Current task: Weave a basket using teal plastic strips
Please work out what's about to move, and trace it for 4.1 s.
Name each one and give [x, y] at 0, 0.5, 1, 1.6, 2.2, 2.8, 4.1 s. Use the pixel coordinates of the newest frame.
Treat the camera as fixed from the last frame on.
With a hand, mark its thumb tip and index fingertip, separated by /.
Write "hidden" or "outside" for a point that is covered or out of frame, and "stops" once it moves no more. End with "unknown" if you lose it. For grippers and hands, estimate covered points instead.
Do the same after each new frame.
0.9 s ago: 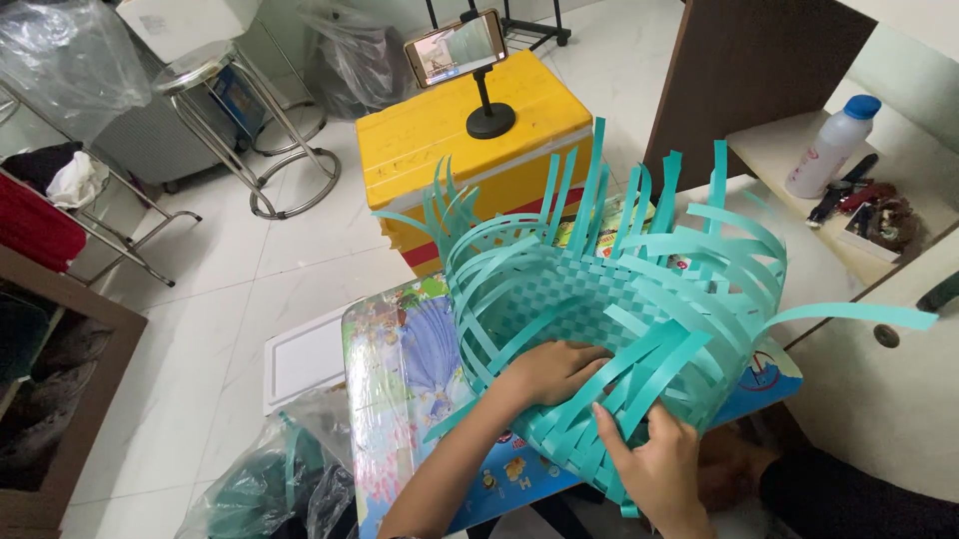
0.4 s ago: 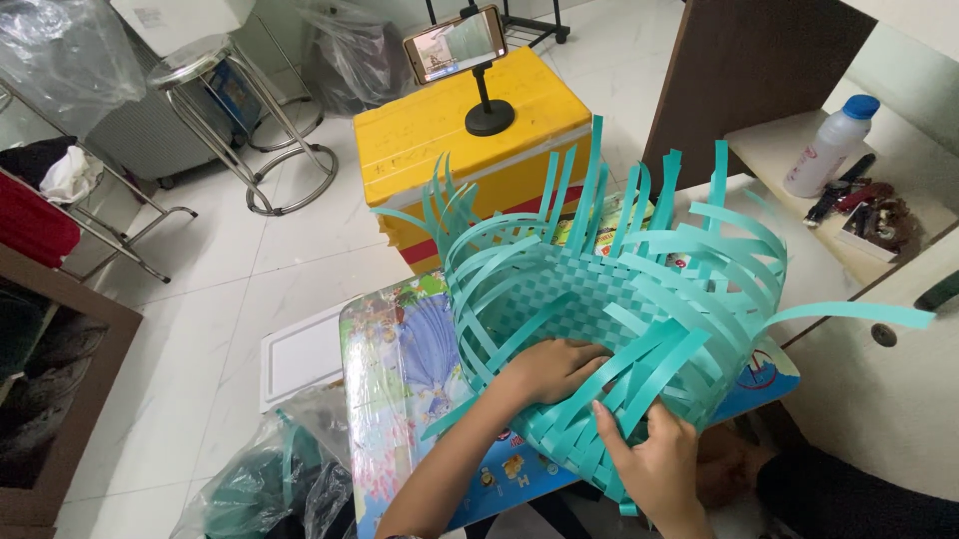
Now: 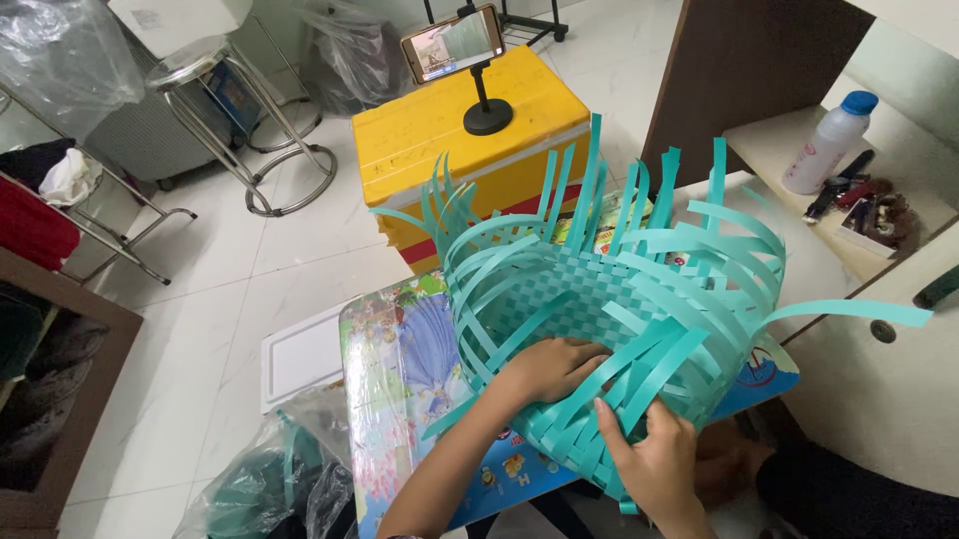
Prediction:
left hand: [604, 360]/[612, 352] [602, 358]/[610, 351] [603, 369]/[613, 350] [577, 324]/[592, 301] [565, 487]/[597, 486] [495, 533]/outside [449, 532]/[524, 532]
right hand: [602, 409]/[631, 431] [606, 407]/[644, 446] [600, 408]/[591, 381] [604, 410]/[634, 447] [597, 412]/[643, 447] [592, 413]/[632, 445] [591, 419]/[632, 451]

